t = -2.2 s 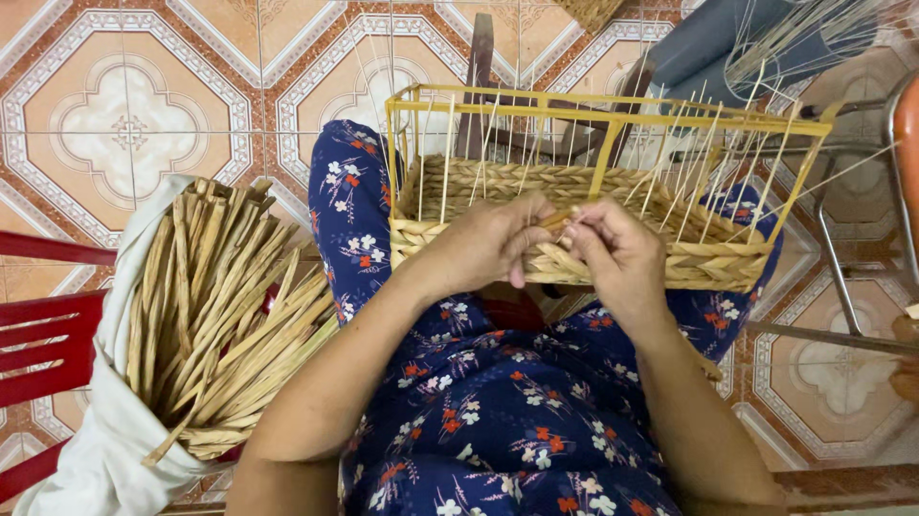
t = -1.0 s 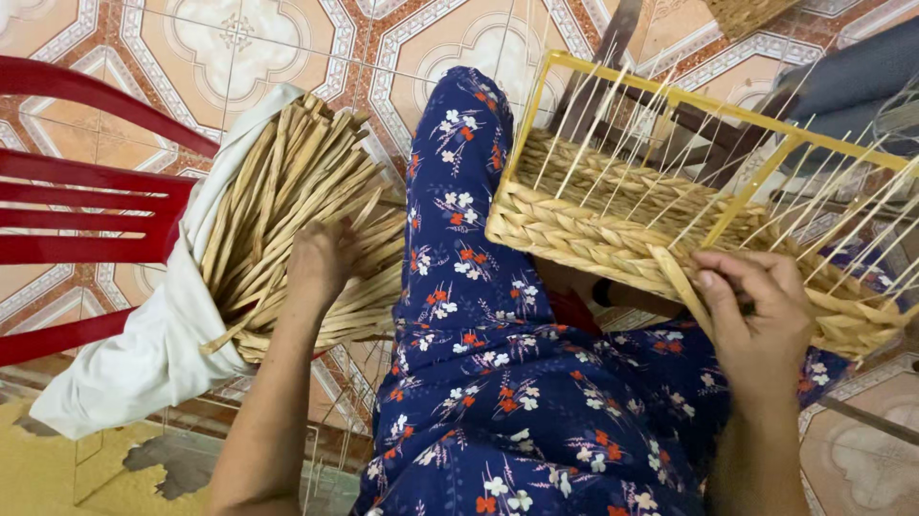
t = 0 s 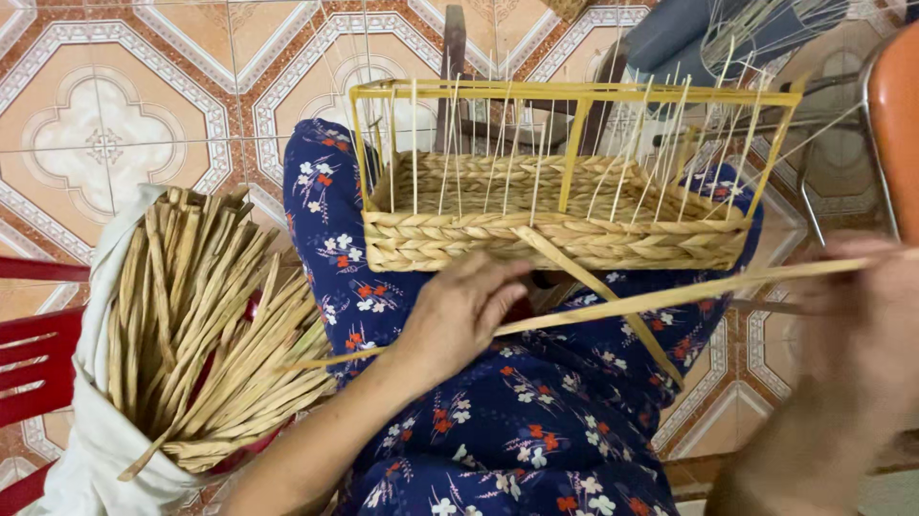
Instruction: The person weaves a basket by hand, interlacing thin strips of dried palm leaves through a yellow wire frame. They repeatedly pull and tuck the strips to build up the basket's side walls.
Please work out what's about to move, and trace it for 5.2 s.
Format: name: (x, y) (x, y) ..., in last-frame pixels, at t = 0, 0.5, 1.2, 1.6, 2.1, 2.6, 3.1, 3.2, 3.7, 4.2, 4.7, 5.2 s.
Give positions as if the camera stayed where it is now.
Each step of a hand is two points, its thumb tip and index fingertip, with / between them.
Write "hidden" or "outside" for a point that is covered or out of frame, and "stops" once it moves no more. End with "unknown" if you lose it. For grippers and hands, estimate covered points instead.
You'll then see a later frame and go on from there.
dried palm leaf strip: (596, 311) (583, 279) (561, 226) (579, 223) (589, 204) (696, 214) (580, 228) (549, 198) (535, 122) (605, 190) (686, 241) hidden
left hand: (522, 291)/(529, 264) (533, 217)/(530, 207) (528, 237)/(520, 227) (531, 206)/(524, 197) (560, 227)/(548, 212) (547, 213)/(533, 214) (558, 212)/(551, 214) (553, 206)/(551, 206) (449, 155)/(456, 135) (451, 213)/(458, 203) (545, 216)/(563, 199) (573, 217)/(572, 201)
right hand: (846, 273)/(826, 270) (774, 266)/(775, 248) (545, 229)/(548, 206) (569, 273)/(582, 252) (607, 198)/(624, 185) (595, 193)/(583, 170) (598, 154)/(591, 148) (617, 141)/(609, 144) (658, 202)/(640, 204) (723, 252)/(709, 252) (680, 289)/(673, 274) (655, 206)/(654, 194)

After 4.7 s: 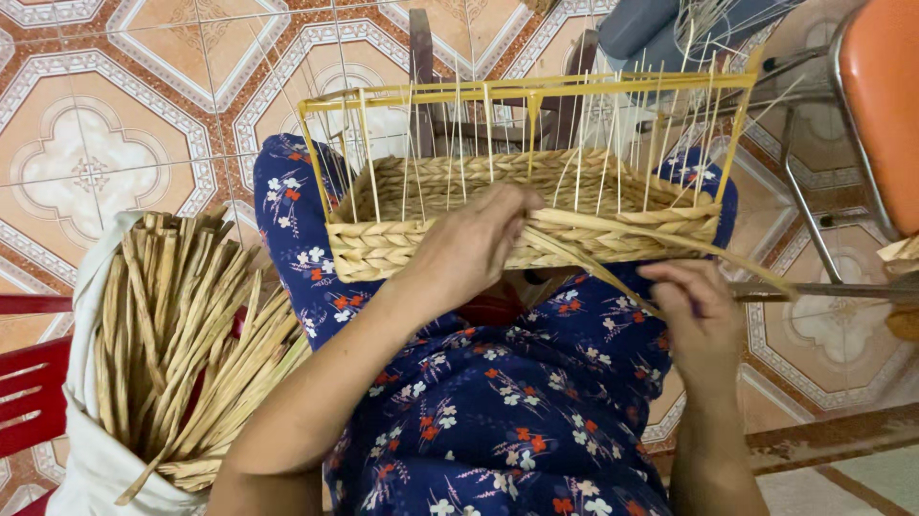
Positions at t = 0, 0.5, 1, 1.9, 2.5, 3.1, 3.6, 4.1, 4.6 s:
left hand: (515, 221)/(531, 203) (547, 219)/(546, 204) (543, 219)/(537, 211) (556, 201)/(558, 200) (576, 220)/(567, 221) (580, 214)/(575, 216) (568, 196)/(573, 189) (586, 229)/(596, 218) (591, 220)/(583, 216)
right hand: (660, 284)/(652, 269) (621, 203)/(618, 191) (566, 206)/(563, 187) (637, 235)/(649, 226) (622, 238)/(613, 220) (642, 237)/(634, 209) (664, 238)/(675, 227) (606, 236)/(623, 229) (613, 204)/(615, 179)

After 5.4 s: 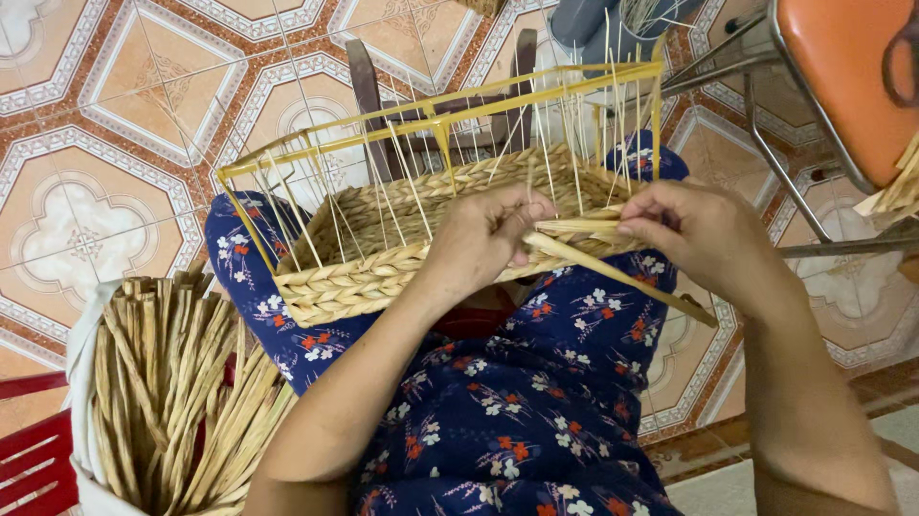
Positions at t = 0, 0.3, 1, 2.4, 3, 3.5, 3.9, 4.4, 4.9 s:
woven basket with yellow wire frame: (454, 196) (459, 194) (481, 193) (458, 181) (442, 188) (421, 213) (402, 203) stops
left hand: (541, 216)/(552, 209) (370, 229)/(365, 205) (283, 201)/(266, 168) (459, 248)/(449, 235) (279, 311)/(274, 292) (283, 314)/(231, 286) (445, 258)/(435, 219) (520, 204)/(506, 203) (499, 199)/(500, 194)
right hand: (623, 229)/(624, 214) (648, 210)/(662, 195) (653, 227)/(640, 223) (605, 148)/(591, 146) (602, 157)/(588, 152) (605, 177)/(592, 166) (565, 254)/(572, 236) (573, 216)/(563, 199) (572, 169)/(564, 168)

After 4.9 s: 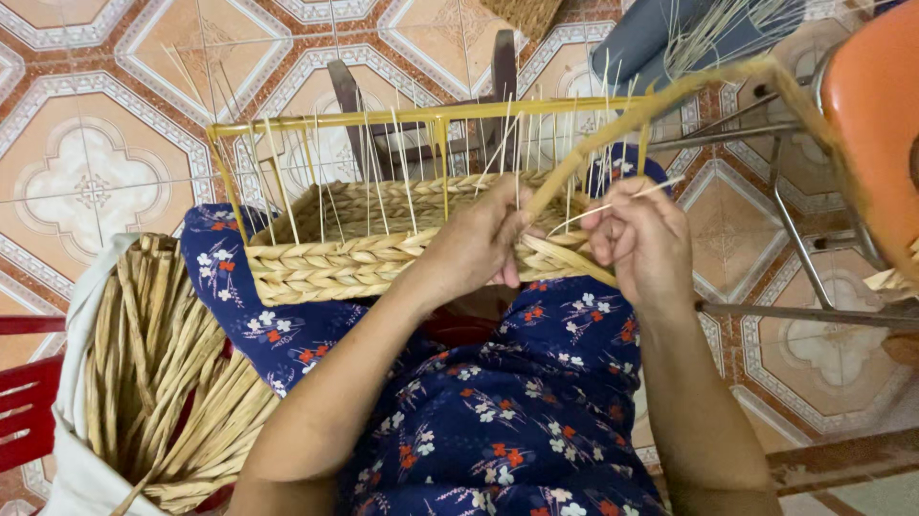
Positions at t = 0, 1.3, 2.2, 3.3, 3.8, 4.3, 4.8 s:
woven basket with yellow wire frame: (437, 204) (438, 210) (433, 204) (433, 207) (435, 203) (459, 204) (466, 200)
left hand: (528, 218)/(529, 214) (553, 231)/(543, 229) (557, 210)/(562, 206) (575, 215)/(570, 214) (594, 213)/(598, 211) (619, 258)/(612, 221) (607, 252)/(594, 203)
right hand: (604, 200)/(596, 198) (568, 227)/(565, 207) (629, 241)/(630, 240) (608, 218)/(603, 209) (654, 229)/(667, 220) (661, 263)/(663, 250) (633, 215)/(628, 195)

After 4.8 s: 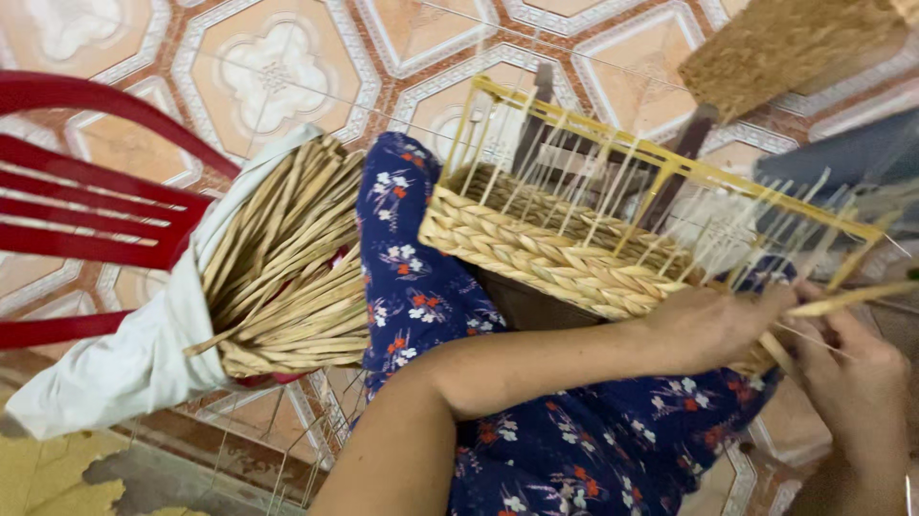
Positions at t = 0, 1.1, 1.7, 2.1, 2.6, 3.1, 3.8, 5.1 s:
woven basket with yellow wire frame: (632, 226) (620, 220) (631, 216) (632, 220) (615, 213) (612, 217) (629, 216) (643, 166)
left hand: (768, 347)/(783, 294) (813, 330)/(821, 334) (786, 320)/(830, 275) (812, 345)/(799, 307) (806, 315)/(798, 285) (811, 294)/(808, 293) (782, 317)/(824, 309) outside
right hand: (801, 325)/(805, 304) (856, 363)/(858, 347) (806, 419)/(814, 405) (906, 315)/outside (841, 294)/(835, 262) (847, 312)/(842, 305) (897, 365)/(905, 354) (865, 338)/(859, 314)

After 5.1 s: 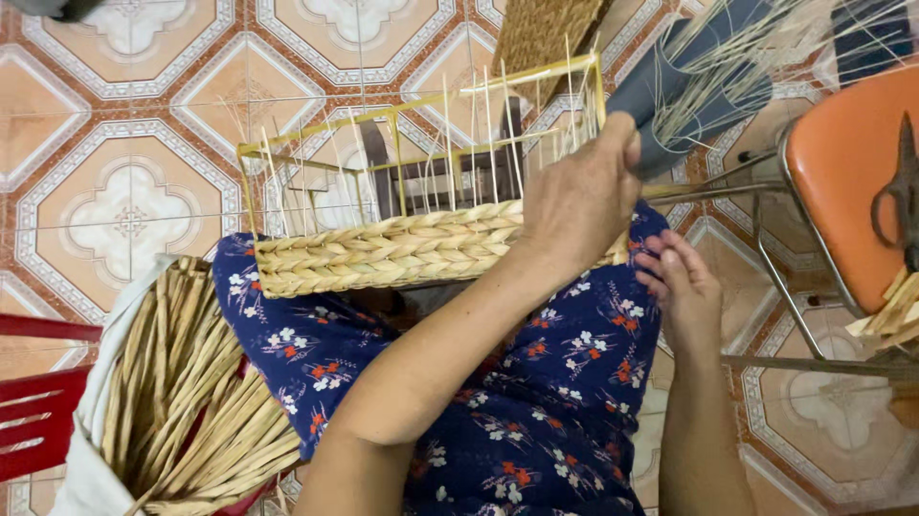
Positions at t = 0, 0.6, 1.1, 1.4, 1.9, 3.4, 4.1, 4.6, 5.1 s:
woven basket with yellow wire frame: (438, 189) (469, 275) (434, 284) (444, 294) (397, 312) (442, 276) (433, 298) (437, 298) (447, 298)
dried palm leaf strip: hidden hidden hidden hidden hidden hidden (203, 339) (442, 413) (480, 379)
left hand: (629, 175)/(626, 151) (348, 345)/(347, 317) (372, 370)/(356, 367) (357, 367)/(351, 356) (383, 365)/(380, 341) (242, 373)/(163, 351) (225, 351)/(239, 347) (407, 431)/(403, 409) (376, 353)/(366, 337)
right hand: (670, 249)/(663, 231) (616, 313)/(622, 259) (519, 358)/(511, 346) (417, 330)/(406, 297) (452, 367)/(450, 325) (511, 346)/(500, 321) (527, 370)/(511, 351) (603, 340)/(587, 329) (723, 330)/(730, 311)

